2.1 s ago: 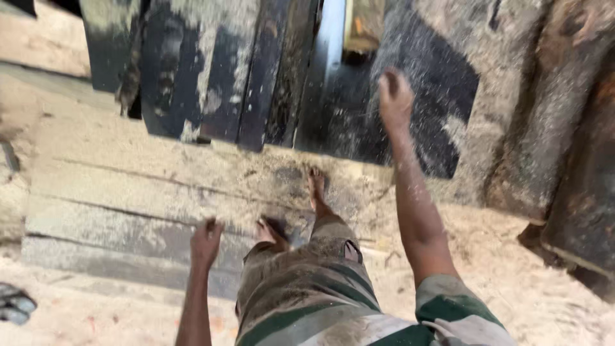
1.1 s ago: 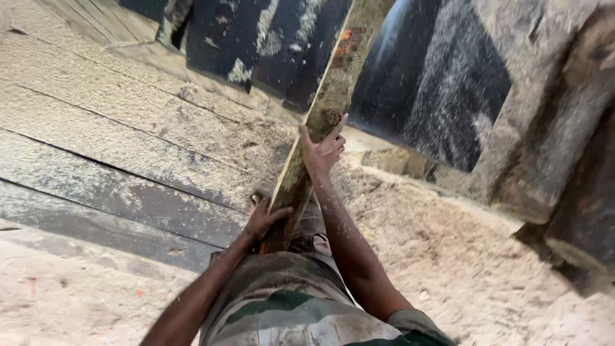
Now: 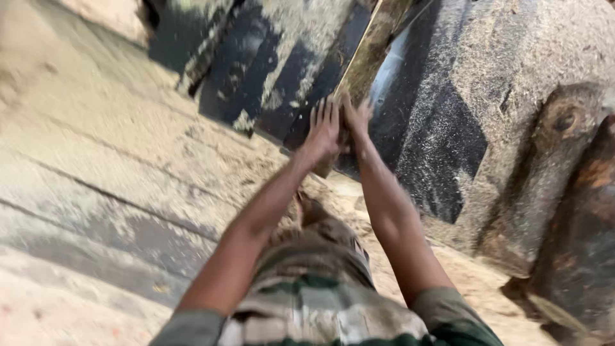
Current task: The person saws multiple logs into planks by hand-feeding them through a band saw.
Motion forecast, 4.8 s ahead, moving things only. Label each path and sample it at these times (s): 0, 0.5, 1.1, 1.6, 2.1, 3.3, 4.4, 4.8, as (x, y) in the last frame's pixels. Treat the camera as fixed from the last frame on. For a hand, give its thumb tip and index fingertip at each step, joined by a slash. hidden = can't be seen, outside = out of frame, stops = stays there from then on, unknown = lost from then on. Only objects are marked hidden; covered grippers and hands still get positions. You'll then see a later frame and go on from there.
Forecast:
long sawn timber with bark edge: (365, 62) (345, 67) (369, 14) (328, 26) (328, 26) hidden hidden hidden
thin dark oil brush: hidden hidden hidden hidden hidden hidden (290, 8) (340, 139)
left hand: (346, 153)/(333, 103) (312, 145)/(317, 124) (345, 44)/(353, 23) (227, 204)/(221, 192) (184, 296)/(180, 307) (198, 231)/(196, 232) (147, 144)/(146, 148) (155, 185)/(157, 186)
right hand: (344, 96)/(369, 97) (338, 128)/(341, 122) (385, 85)/(388, 78) (418, 186)/(416, 176) (379, 214)/(377, 201) (267, 55)/(270, 41) (301, 20)/(294, 18) (344, 138)/(340, 134)

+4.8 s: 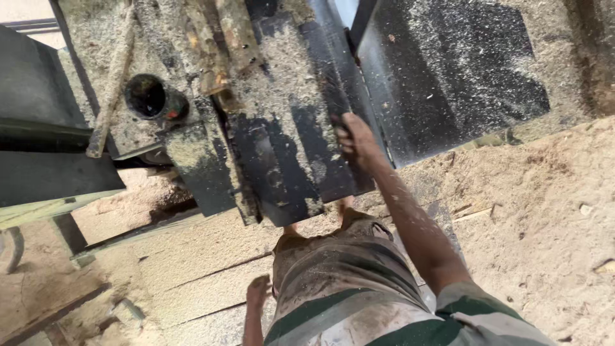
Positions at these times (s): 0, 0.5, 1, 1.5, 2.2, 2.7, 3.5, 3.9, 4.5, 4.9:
thin dark oil brush: (338, 121) (385, 101) (423, 84) (411, 135) outside outside (374, 55) (191, 53) hidden hidden
left hand: (266, 272)/(269, 271) (271, 255)/(270, 254) (259, 264)/(256, 266) (235, 164)/(222, 157) (305, 150)/(274, 126) (307, 147)/(279, 123) (304, 149)/(277, 122) (290, 150)/(281, 139) (267, 129)/(238, 124) (242, 116)/(227, 114)
right hand: (339, 119)/(335, 116) (435, 24)/(427, 26) (420, 91)/(412, 100) (405, 144)/(402, 154) outside outside (396, 71)/(392, 85) (211, 54)/(210, 68) (322, 122)/(322, 123) (332, 123)/(329, 122)

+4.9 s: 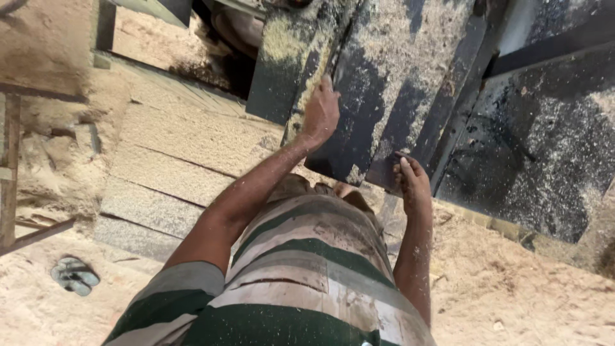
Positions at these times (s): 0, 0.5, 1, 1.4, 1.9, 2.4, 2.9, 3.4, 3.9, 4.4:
left hand: (335, 87)/(324, 73) (320, 57)/(317, 45) (225, 142)/(214, 134) (216, 97)/(205, 93) (267, 21)/(258, 18) (250, 15)/(239, 19) (223, 31)/(221, 43) outside outside outside
right hand: (402, 160)/(398, 155) (393, 121)/(398, 118) (380, 139)/(383, 139) (356, 135)/(362, 133) (383, 91)/(389, 91) (383, 97)/(389, 96) (393, 92)/(398, 93) (393, 94)/(398, 93) (398, 97)/(404, 97) (397, 103)/(405, 96)

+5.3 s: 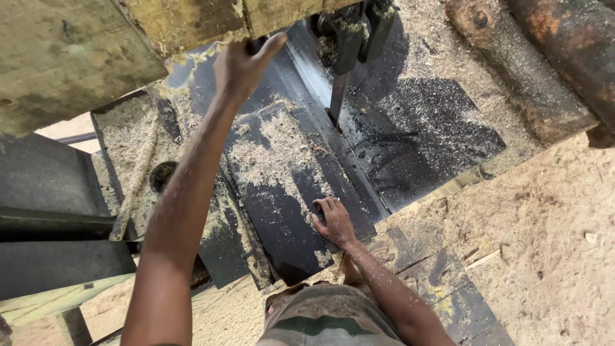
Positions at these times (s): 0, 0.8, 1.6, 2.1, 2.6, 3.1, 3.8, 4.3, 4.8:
flat metal scraper blade: (255, 45) hidden (252, 65) (327, 195) (338, 210) (319, 226) (305, 236) stops
left hand: (276, 43)/(258, 65) (304, 31)/(286, 11) (277, 55)/(259, 46) (317, 191)/(328, 175) (313, 206)/(331, 188) (312, 218)/(308, 219) (310, 301)/(303, 296) (338, 324)/(327, 316) (343, 308)/(334, 298)
right hand: (314, 217)/(318, 202) (319, 215)/(321, 204) (322, 212)/(323, 203) (343, 223)/(343, 214) (352, 225)/(353, 217) (369, 225)/(375, 219) (314, 132)/(311, 129) (343, 205)/(343, 173) (439, 241)/(436, 230)

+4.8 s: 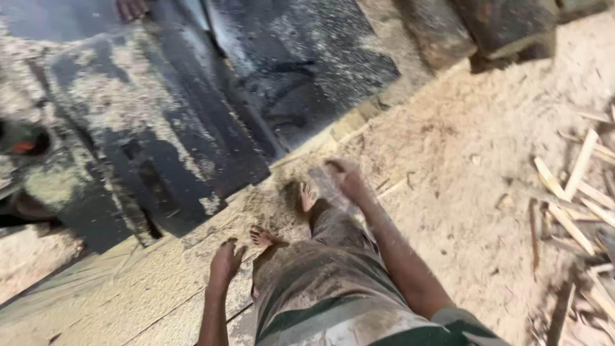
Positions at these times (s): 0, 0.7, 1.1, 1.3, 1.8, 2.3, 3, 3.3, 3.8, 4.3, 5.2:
thick dark log with orange patches: (504, 21) (504, 21) outside outside outside (350, 17) (298, 60) (304, 80) (284, 108) (307, 163) (277, 132)
left hand: (245, 249)/(236, 242) (294, 223)/(286, 215) (319, 202)/(314, 196) (310, 193)/(303, 186) (356, 149)/(343, 138) (358, 134)/(340, 128) (356, 118)/(314, 134) (342, 147)/(334, 148) (321, 182)/(329, 173) (351, 233)/(333, 218) (333, 202)/(321, 193)
right hand: (328, 169)/(326, 160) (509, 36)/(517, 46) (518, 31)/(508, 56) (493, 48)/(494, 70) (389, 98)/(439, 60) (398, 58)/(413, 40) (356, 106)/(342, 129) (359, 126)/(348, 139) (344, 175)/(349, 132) (365, 234)/(367, 186) (342, 197)/(338, 157)

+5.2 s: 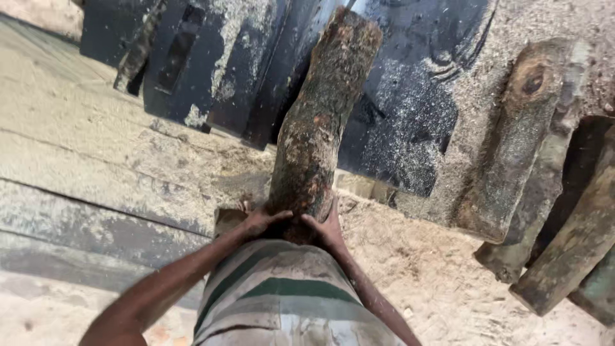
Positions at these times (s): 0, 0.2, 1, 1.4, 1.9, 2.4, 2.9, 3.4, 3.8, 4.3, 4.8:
thick dark log with orange patches: (317, 120) (329, 103) (340, 20) (330, 45) (335, 43) (337, 28) (340, 12) (341, 7) outside outside (395, 103)
left hand: (291, 212)/(286, 199) (296, 197)/(290, 185) (309, 110)/(302, 130) (304, 121)/(306, 140) (318, 128)/(323, 134) (322, 104)/(330, 110) (333, 58)/(340, 69) (297, 94)/(307, 109) (254, 144)/(265, 146) (252, 199)/(255, 200) (271, 232)/(266, 227)
right hand: (303, 215)/(328, 186) (311, 198)/(335, 175) (329, 110)/(347, 89) (325, 121)/(353, 112) (326, 131)/(356, 133) (334, 101)/(356, 105) (357, 63)/(367, 67) (362, 26)/(371, 19) outside (401, 105)/(400, 102) (376, 107)/(408, 89)

